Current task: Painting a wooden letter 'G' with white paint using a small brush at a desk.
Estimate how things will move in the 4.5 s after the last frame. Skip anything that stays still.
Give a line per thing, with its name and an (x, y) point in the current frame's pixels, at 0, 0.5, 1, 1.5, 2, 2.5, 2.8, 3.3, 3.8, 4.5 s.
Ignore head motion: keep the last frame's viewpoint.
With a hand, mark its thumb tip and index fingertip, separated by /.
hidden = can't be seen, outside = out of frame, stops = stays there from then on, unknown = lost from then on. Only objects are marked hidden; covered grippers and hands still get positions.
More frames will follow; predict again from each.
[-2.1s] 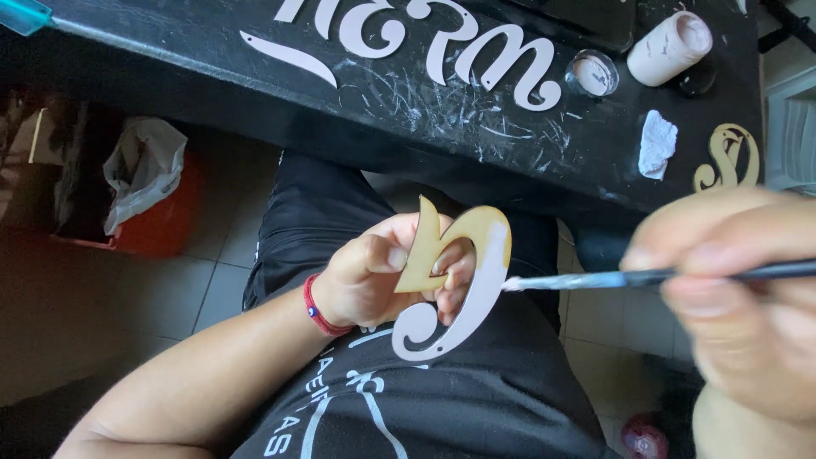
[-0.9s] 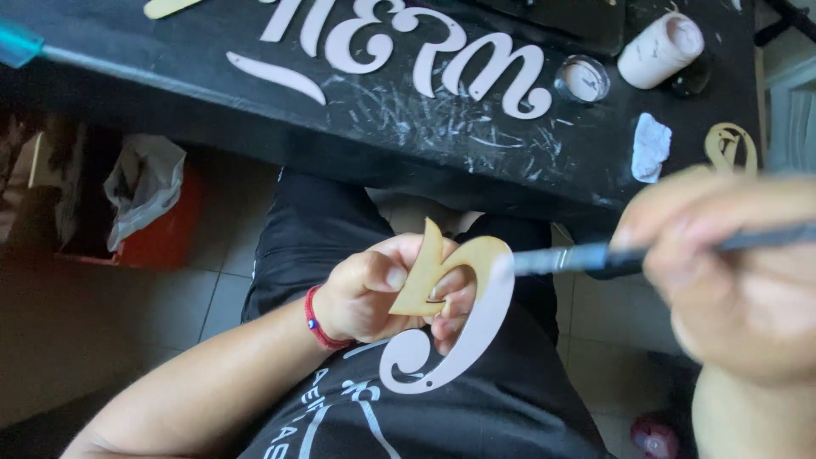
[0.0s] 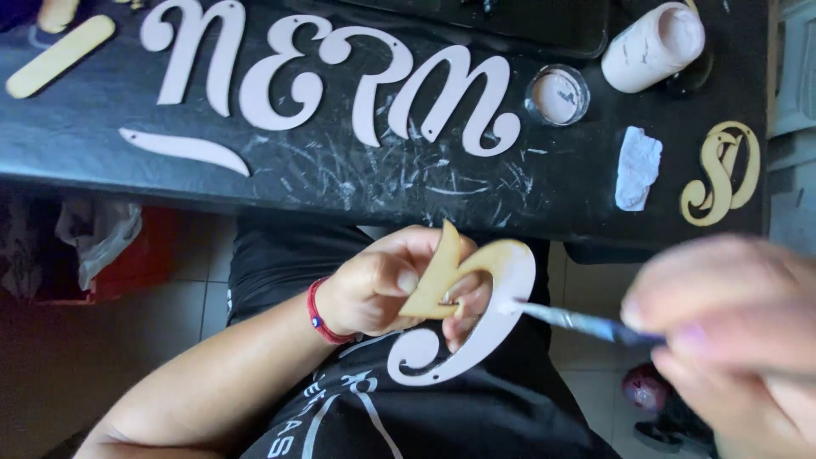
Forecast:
wooden letter G: (498, 310) (516, 270) (508, 256) (496, 233) (489, 227) (483, 211) (483, 214) (485, 229) (482, 254) (483, 264)
small paintbrush: (650, 339) (668, 250) (675, 258) (654, 319) (660, 293) (629, 342) (628, 296) (634, 243) (662, 204) (664, 115)
left hand: (414, 295)/(447, 298) (430, 253)/(467, 257) (420, 238)/(456, 244) (407, 211)/(448, 228) (401, 212)/(437, 222) (401, 201)/(436, 206) (401, 206)/(435, 209) (401, 211)/(437, 222) (388, 232)/(433, 245) (386, 239)/(434, 256)
right hand: (682, 351)/(685, 341) (701, 255)/(695, 216) (721, 246)/(703, 207) (687, 331)/(683, 262) (719, 300)/(669, 274) (698, 346)/(630, 311) (652, 306)/(635, 276) (674, 244)/(640, 224) (721, 194)/(684, 189) (732, 35)/(725, 73)

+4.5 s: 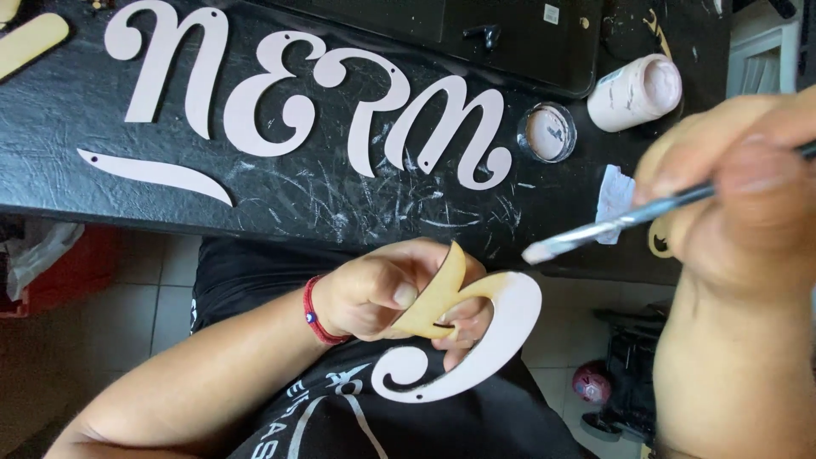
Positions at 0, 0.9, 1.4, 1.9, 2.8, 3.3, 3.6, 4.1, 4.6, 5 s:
wooden letter G: (501, 334) (499, 338) (503, 346) (483, 307) (440, 270) (445, 283) (536, 292) (537, 288) (534, 297) (532, 310)
small paintbrush: (676, 201) (670, 249) (676, 225) outside (741, 77) outside (729, 266) (666, 302) (663, 300) (641, 331)
left hand: (404, 306)/(447, 317) (405, 306)/(448, 317) (410, 314)/(451, 324) (409, 280)/(424, 283) (373, 242)/(392, 272) (390, 260)/(412, 257) (454, 258)/(484, 273) (468, 272)/(507, 273) (465, 283)/(505, 278) (461, 293)/(507, 291)
right hand: (750, 147)/(733, 170) (698, 232)/(716, 207) (723, 208)/(734, 183) outside (700, 72)/(712, 71) outside outside (719, 314)/(742, 299) (706, 308)/(730, 293) (696, 355)/(731, 339)

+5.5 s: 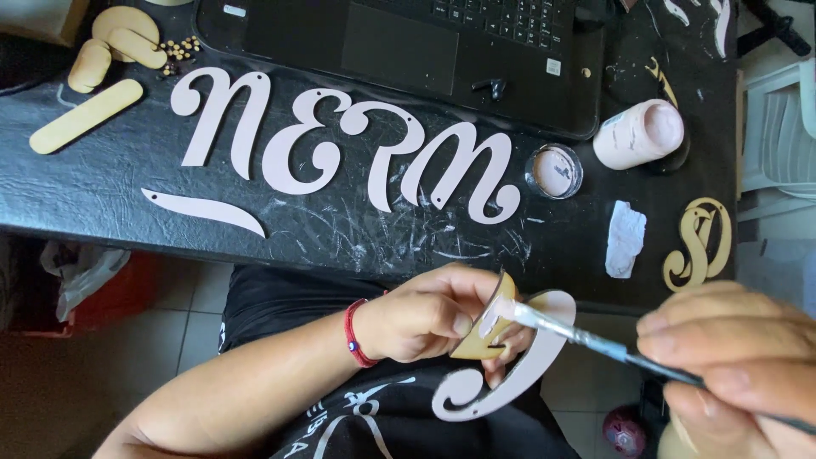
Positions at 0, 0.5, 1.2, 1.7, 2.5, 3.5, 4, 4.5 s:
wooden letter G: (534, 356) (534, 362) (533, 364) (527, 349) (535, 342) (534, 317) stops
small paintbrush: (650, 366) (662, 346) (669, 334) (686, 362) (691, 369) (629, 369) (596, 383) (626, 379)
left hand: (464, 334)/(513, 334) (461, 340)/(524, 339) (458, 342)/(514, 348) (451, 325)/(478, 326) (457, 322)/(487, 328) (461, 308)/(488, 304) (458, 307)/(493, 300) (461, 310)/(500, 305)
right hand: (685, 394)/(726, 375) (699, 381)/(732, 351) (747, 365)/(748, 327) (763, 396)/(771, 368) (750, 395)/(769, 385) (640, 394)/(686, 392) (622, 404)/(669, 408) (650, 404)/(698, 403)

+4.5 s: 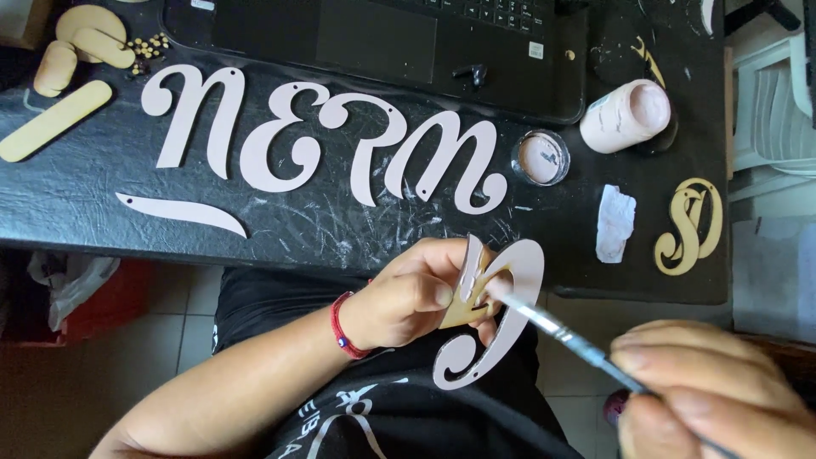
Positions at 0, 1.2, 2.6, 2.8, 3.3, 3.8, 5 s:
small paintbrush: (612, 370) (667, 354) (656, 369) (660, 373) (675, 372) stops
left hand: (445, 306)/(485, 299) (443, 307)/(471, 300) (456, 320)/(492, 309) (453, 321)/(488, 308) (454, 311)/(483, 305) (449, 317)/(480, 311) (448, 320)/(479, 313)
right hand: (636, 394)/(683, 391) (707, 363)/(728, 360) (678, 369)/(702, 380) (702, 389)/(722, 384) (719, 397)/(700, 379) (718, 424)/(706, 375) (695, 425)/(690, 378)

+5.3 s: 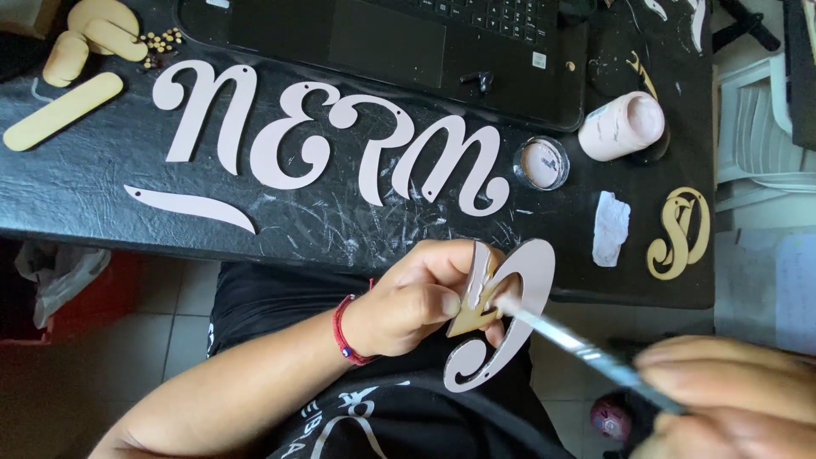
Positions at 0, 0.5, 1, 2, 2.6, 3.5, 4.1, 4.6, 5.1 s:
wooden letter G: (525, 315) (528, 309) (522, 302) (528, 259) (555, 307) (571, 262) (549, 262) (513, 250) (534, 289)
small paintbrush: (637, 384) (622, 364) (666, 367) (652, 311) (642, 284) (704, 252) (658, 257) (774, 265) (637, 372)
left hand: (455, 312)/(485, 307) (460, 304)/(494, 296) (450, 296)/(487, 292) (501, 294)/(504, 270) (544, 362)/(537, 315) (528, 334)/(526, 262) (517, 329)/(523, 273) (497, 320)/(506, 279) (462, 322)/(524, 311)
right hand: (670, 425)/(679, 378) (657, 389)/(688, 376) (731, 414)/(690, 371) (573, 356)/(643, 309) (531, 382)/(636, 330) (594, 314)/(690, 227) (548, 309)/(641, 235) (644, 317)/(726, 210) (672, 441)/(681, 400)

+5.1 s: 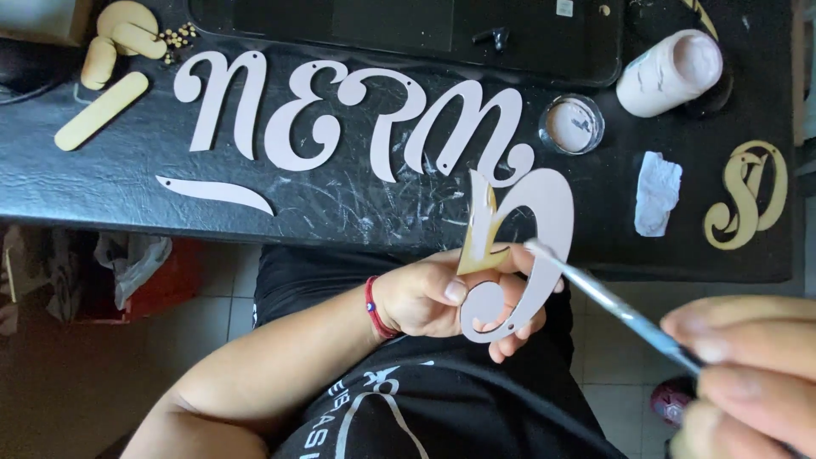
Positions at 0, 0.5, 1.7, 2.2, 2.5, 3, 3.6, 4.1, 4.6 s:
wooden letter G: (546, 259) (554, 268) (562, 310) (567, 313) (565, 299) (559, 301) (552, 297) (569, 299) (576, 301)
small paintbrush: (669, 348) (652, 332) (691, 305) (690, 311) (668, 349) (656, 368) (594, 362) (591, 385) (636, 373)
left hand: (465, 295)/(538, 283) (463, 306)/(551, 296) (459, 339)/(534, 319) (462, 346)/(550, 335) (459, 337)/(545, 332) (460, 343)/(538, 333) (459, 340)/(529, 328) (465, 331)/(536, 338) (474, 330)/(558, 324)
right hand: (710, 425)/(720, 379) (676, 349)/(681, 333) (794, 360)/(766, 298) (782, 319)/(744, 292) (771, 380)/(729, 328) (690, 373)/(695, 367) (614, 423)/(632, 388) (630, 439)/(648, 407) (687, 439)/(683, 405)

